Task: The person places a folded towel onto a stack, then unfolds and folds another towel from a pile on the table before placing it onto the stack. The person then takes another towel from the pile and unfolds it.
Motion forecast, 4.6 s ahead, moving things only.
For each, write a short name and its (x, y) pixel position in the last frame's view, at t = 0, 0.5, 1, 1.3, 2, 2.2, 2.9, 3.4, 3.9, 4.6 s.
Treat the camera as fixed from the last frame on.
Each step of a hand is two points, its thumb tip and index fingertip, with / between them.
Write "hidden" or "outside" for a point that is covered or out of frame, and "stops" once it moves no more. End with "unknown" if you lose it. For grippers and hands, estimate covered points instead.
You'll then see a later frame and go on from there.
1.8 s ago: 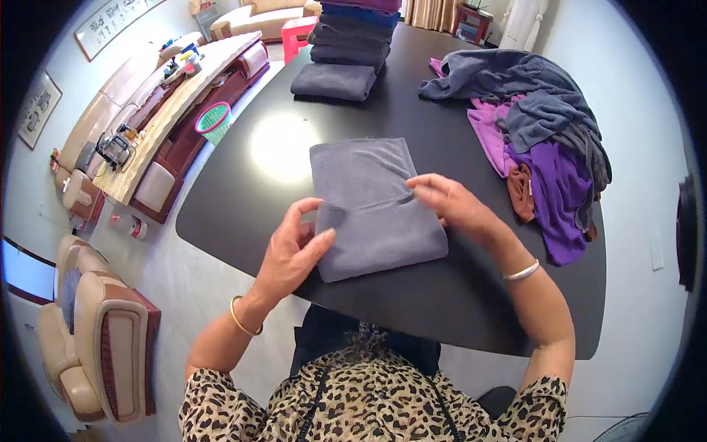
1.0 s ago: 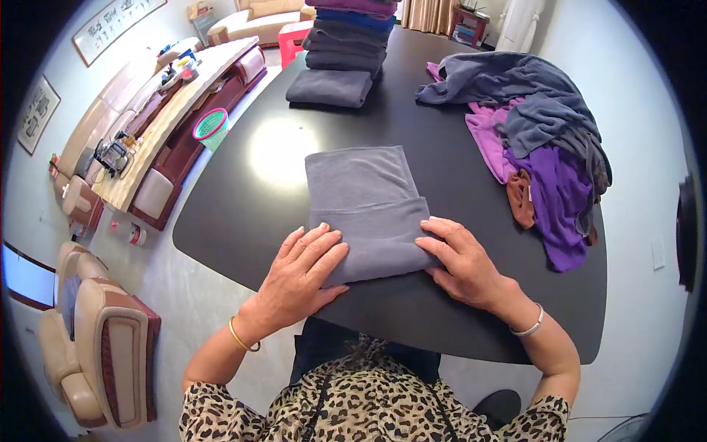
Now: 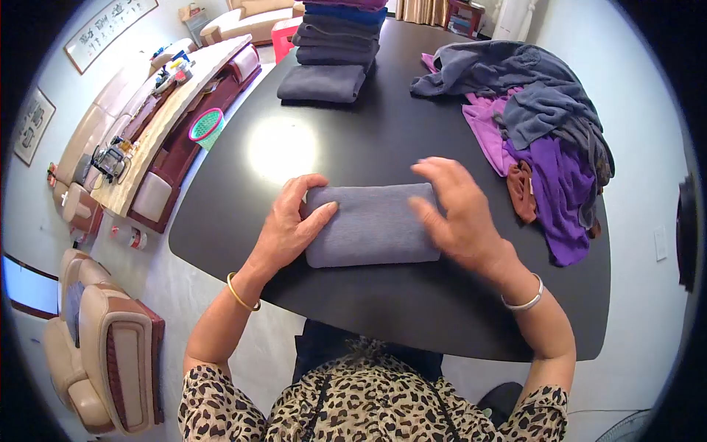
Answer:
gray towel: (372, 225) (365, 189) (364, 160) (364, 160) (376, 173) (396, 161) (341, 122) (325, 73) stops
left hand: (332, 210)/(323, 183) (357, 282)/(341, 212) (368, 186)/(359, 138) (396, 195)/(390, 135) (382, 207)/(396, 178) (390, 173)/(392, 144) (326, 124)/(335, 89) (326, 100)/(335, 70) (337, 106)/(337, 68) (537, 301)/(548, 303)
right hand: (419, 201)/(428, 167) (406, 192)/(395, 162) (404, 205)/(405, 195) (421, 194)/(420, 191) (441, 166)/(440, 160) (452, 156)/(433, 168) (445, 171)/(409, 182) (438, 175)/(409, 186) (430, 182)/(404, 190) (419, 191)/(401, 194)

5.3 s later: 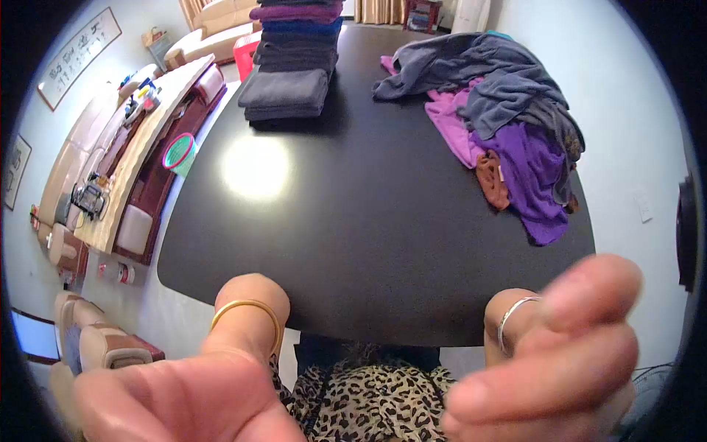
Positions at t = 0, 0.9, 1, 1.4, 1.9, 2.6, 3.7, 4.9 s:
left hand: outside outside outside outside (539, 431)/outside outside outside unknown
right hand: (454, 408)/(464, 431) (608, 370)/(628, 358) (606, 343)/(634, 328) (516, 412)/(597, 431) (462, 411)/outside (492, 389)/(534, 434) unknown

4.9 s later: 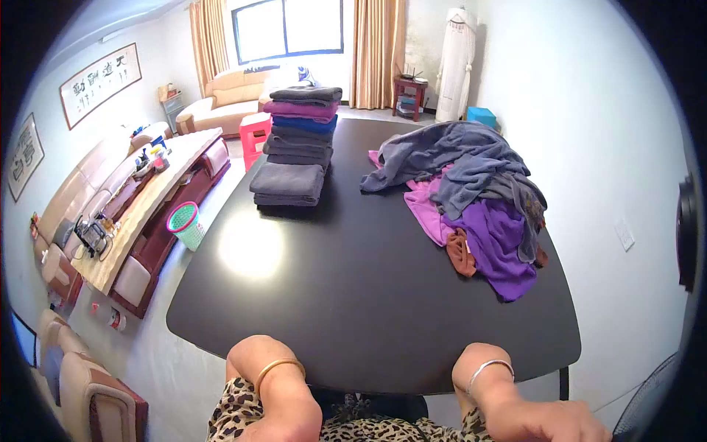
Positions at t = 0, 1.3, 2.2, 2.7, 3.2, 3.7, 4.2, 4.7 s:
gray towel: (413, 151) (413, 151) (420, 150) (424, 148) (447, 203) (384, 272) (383, 278) (366, 283)

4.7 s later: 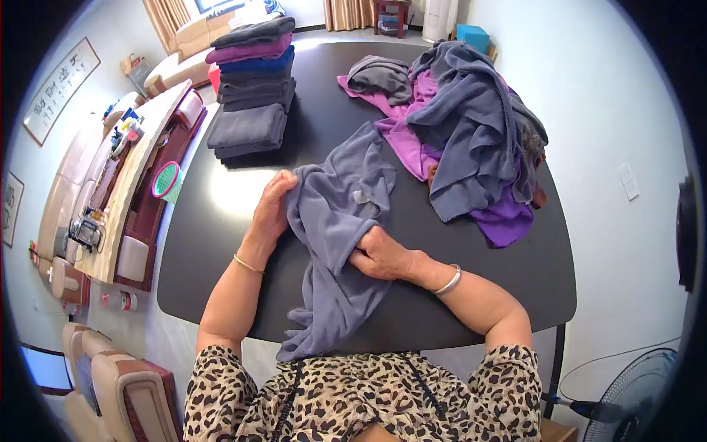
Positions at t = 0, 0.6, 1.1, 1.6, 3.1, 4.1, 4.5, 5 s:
gray towel: (335, 232) (328, 230) (326, 221) (316, 232) (301, 233) (290, 221) (291, 211) (294, 228)
left hand: (293, 178)/(292, 182) (308, 183)/(299, 186) (329, 324)/(327, 298) (272, 324)/(281, 297) (218, 233)/(214, 227) (246, 239)/(246, 234) (247, 296)/(234, 283) (174, 288)/(172, 277)
right hand: (344, 255)/(339, 246) (369, 200)/(377, 187) (395, 180)/(390, 175) (406, 171)/(395, 171) (382, 188)/(389, 188) (397, 172)/(395, 179) (397, 172)/(395, 179) (461, 137)/(455, 140)

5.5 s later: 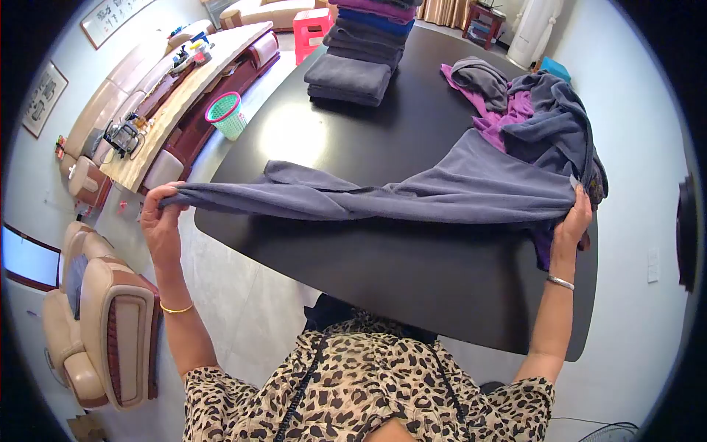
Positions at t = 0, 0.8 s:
gray towel: (403, 199) (412, 235)
left hand: (177, 198)/(174, 189) (281, 214)/(279, 197)

